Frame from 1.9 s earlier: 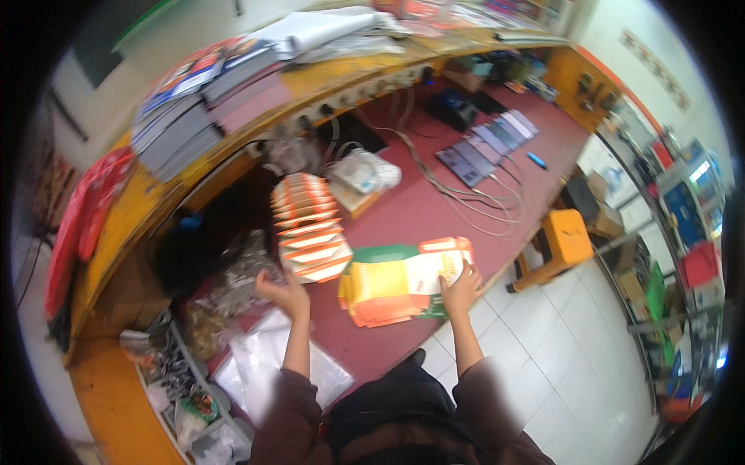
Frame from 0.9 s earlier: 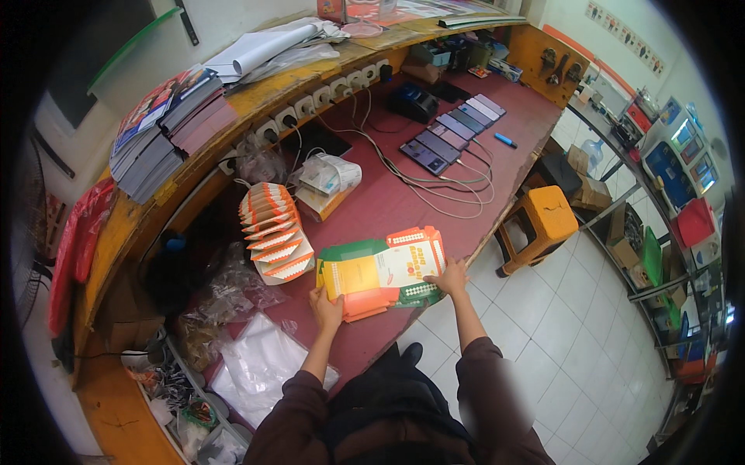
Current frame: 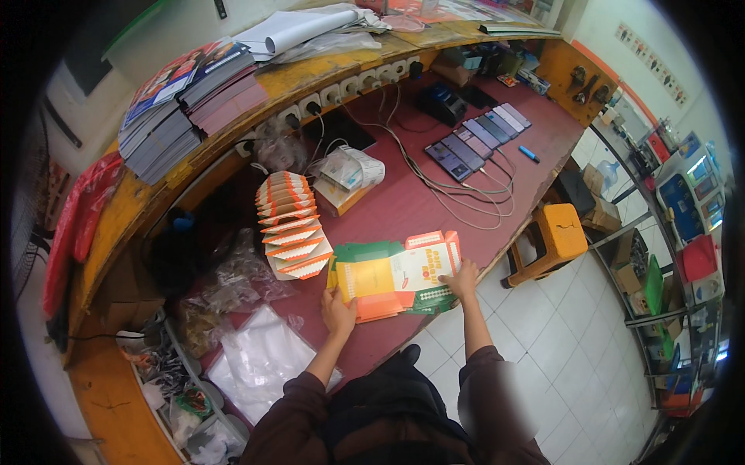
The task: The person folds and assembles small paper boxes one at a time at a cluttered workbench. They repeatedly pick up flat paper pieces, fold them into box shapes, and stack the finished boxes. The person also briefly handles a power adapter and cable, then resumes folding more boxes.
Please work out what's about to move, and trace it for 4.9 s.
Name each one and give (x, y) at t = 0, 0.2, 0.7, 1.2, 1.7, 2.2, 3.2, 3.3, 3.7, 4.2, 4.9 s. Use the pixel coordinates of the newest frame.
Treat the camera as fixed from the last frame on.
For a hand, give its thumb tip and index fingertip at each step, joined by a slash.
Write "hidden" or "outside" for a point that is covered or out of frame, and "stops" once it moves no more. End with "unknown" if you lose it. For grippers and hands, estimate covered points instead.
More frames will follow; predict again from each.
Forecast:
bunch of flat printed box blanks (yellow, green, orange, white inside): (395, 274) (395, 274) (415, 269) (397, 278) (396, 280) (418, 274) (396, 280) (397, 280) (396, 279) (414, 277) (407, 281)
left hand: (355, 300)/(338, 285) (355, 300)/(338, 285) (364, 273)/(352, 260) (356, 287)/(338, 276) (357, 291)/(336, 278) (367, 279)/(346, 266) (355, 294)/(339, 283) (355, 294)/(339, 282) (352, 293)/(336, 283) (364, 284)/(353, 273) (367, 281)/(358, 276)
right hand: (441, 279)/(463, 257) (444, 274)/(464, 254) (478, 268)/(475, 265) (442, 269)/(461, 257) (441, 271)/(463, 260) (479, 263)/(479, 253) (445, 277)/(462, 269) (446, 277)/(462, 267) (447, 278)/(461, 264) (470, 267)/(476, 258) (388, 277)/(391, 270)

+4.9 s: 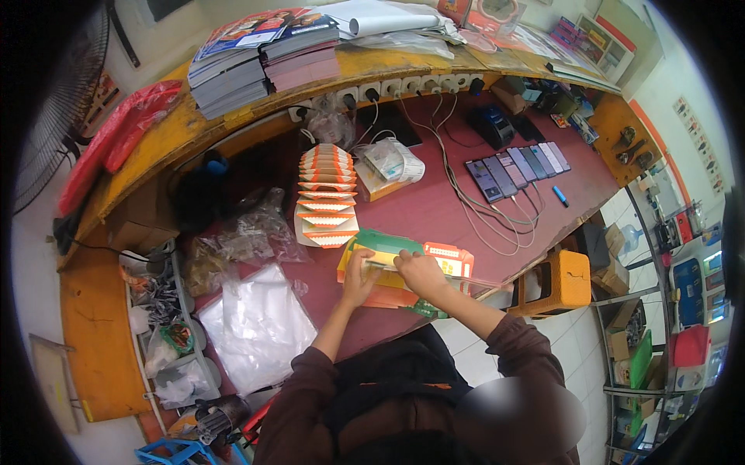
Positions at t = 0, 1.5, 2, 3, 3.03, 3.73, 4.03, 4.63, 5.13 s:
bunch of flat printed box blanks (yellow, green, orange, white inside): (417, 279) (416, 272) (412, 269) (399, 275) stops
left hand: (380, 268)/(372, 261) (395, 276)/(382, 281) (393, 282)/(382, 288) (373, 303)/(368, 295) (373, 303)/(368, 295) (426, 296)/(423, 295) stops
right hand: (401, 270)/(405, 264) (417, 306)/(421, 292) (411, 271)/(416, 254) (414, 290)/(419, 287) (415, 287)/(420, 283) (449, 314)/(453, 302) (443, 304)/(456, 297) (448, 282)/(458, 267) (447, 266)/(457, 256)

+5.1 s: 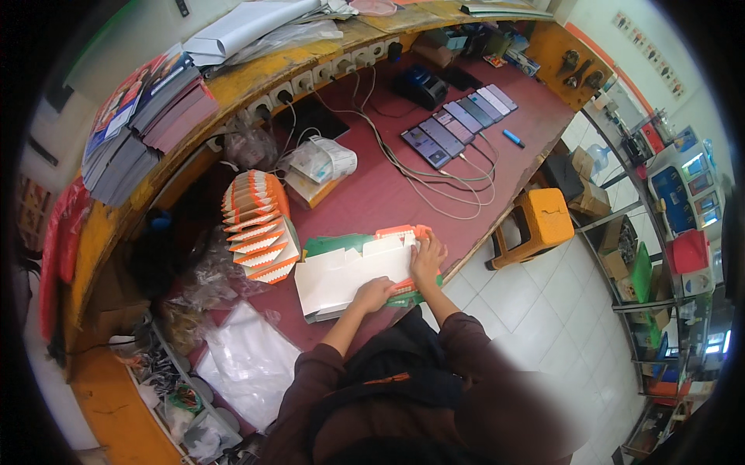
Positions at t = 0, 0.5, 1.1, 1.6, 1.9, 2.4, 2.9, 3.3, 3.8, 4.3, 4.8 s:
bunch of flat printed box blanks (yellow, green, orange, white inside): (359, 273) (368, 280) (397, 246) (399, 262) (399, 275) (396, 277) (394, 273) (385, 271) (382, 268) (377, 265) (372, 267)
left hand: (394, 288)/(393, 289) (371, 269)/(383, 263) (351, 226)/(352, 215) (347, 262)/(345, 269) (349, 281)/(339, 275) (353, 286)/(337, 276) (346, 284)/(340, 278) (343, 285)/(336, 277) (377, 298)/(378, 295) (370, 290)/(370, 284) (365, 297)/(365, 290)
right hand: (410, 248)/(417, 236) (447, 234)/(418, 225) (417, 246)/(423, 237) (371, 285)/(375, 277) (365, 297)/(379, 294) (364, 277)/(353, 262) (408, 307)/(404, 292) (390, 280)/(398, 255) (371, 271)/(369, 259) (393, 298)/(396, 269) (392, 269)/(400, 264)

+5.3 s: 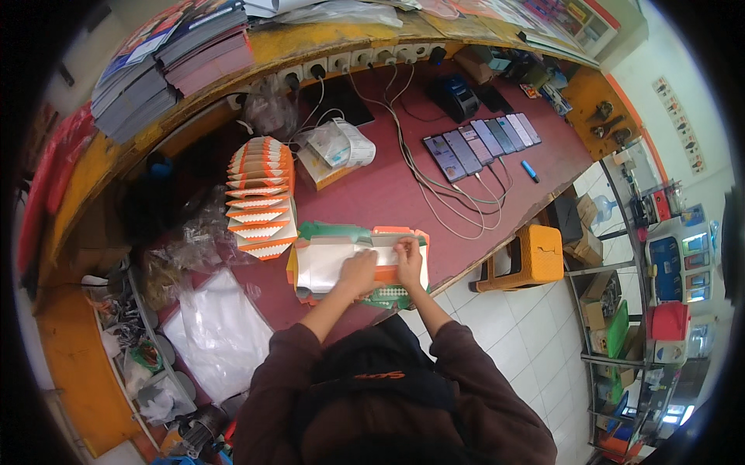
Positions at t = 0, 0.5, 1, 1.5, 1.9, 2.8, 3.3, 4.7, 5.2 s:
bunch of flat printed box blanks (yellow, green, orange, white inside): (361, 263) (366, 262) (371, 272) (359, 264) (359, 262) (399, 262) (366, 254) (361, 276) (376, 286)
left hand: (378, 279)/(373, 268) (389, 285)/(385, 274) (385, 294)/(387, 288) (376, 281)/(378, 275) (378, 283)/(380, 276) (378, 266)/(389, 228) (350, 310)/(343, 305) (344, 308)/(338, 307) (337, 330)/(356, 298)
right hand: (397, 248)/(399, 245) (418, 297)/(424, 285) (436, 270)/(441, 262) (416, 282)/(425, 272) (412, 261)/(429, 249) (441, 289)/(436, 277) (376, 315)/(378, 300) (395, 303)/(384, 290) (407, 319)/(402, 305)

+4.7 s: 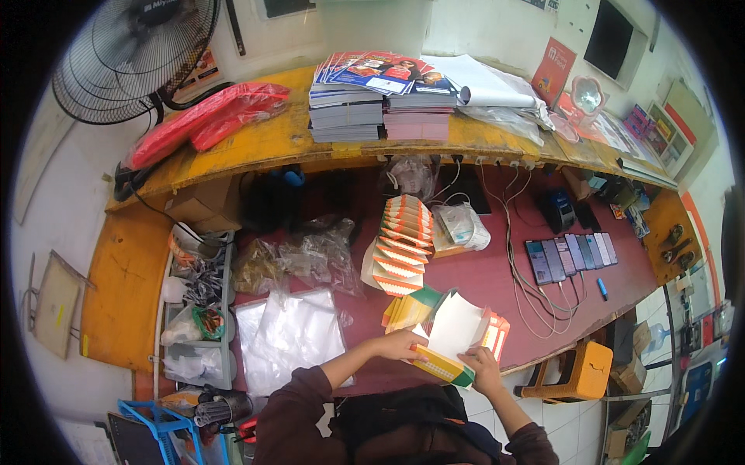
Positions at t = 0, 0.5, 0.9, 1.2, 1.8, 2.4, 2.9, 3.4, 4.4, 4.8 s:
bunch of flat printed box blanks (yellow, green, orange, white inside): (448, 339) (453, 353) (457, 343) (450, 344) (465, 331) (457, 333) (457, 331) (451, 326) (450, 356) (438, 372)
left hand: (425, 360)/(419, 358) (406, 379)/(434, 358) (432, 359)/(425, 347) (436, 352)/(415, 340) (439, 346)/(441, 323) (436, 346)/(416, 333) (438, 349)/(415, 333) (429, 334)/(413, 320) (421, 352)/(433, 336) (427, 346)/(441, 338)
right hand: (466, 371)/(461, 358) (466, 391)/(467, 377) (462, 375)/(469, 372) (460, 361)/(472, 371) (467, 358)/(482, 344) (460, 356)/(476, 364) (461, 327)/(485, 313) (465, 350)/(501, 314) (465, 371)/(464, 362) (470, 371)/(469, 358)

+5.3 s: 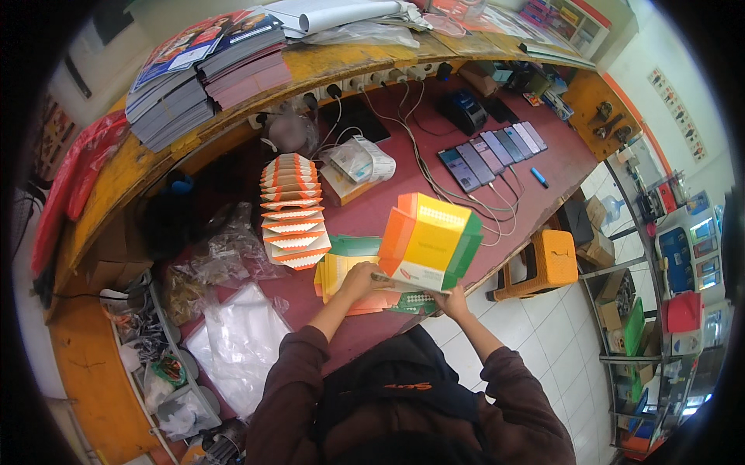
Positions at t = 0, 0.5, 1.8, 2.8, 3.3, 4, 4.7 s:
bunch of flat printed box blanks (yellow, green, orange, white inside): (426, 250) (414, 261) (385, 307) (384, 304) (383, 301) (419, 250) (400, 277)
left hand: (390, 288)/(380, 274) (399, 247)/(395, 248) (379, 271)/(382, 260) (398, 261)/(383, 264) (391, 261)/(375, 257) (391, 239)/(375, 242) (357, 293)/(328, 266)
right hand: (427, 294)/(431, 284) (430, 286)/(451, 247) (398, 278)/(397, 254) (401, 258)/(412, 266) (391, 258)/(401, 260) (451, 266)/(472, 249) (457, 265)/(461, 262)

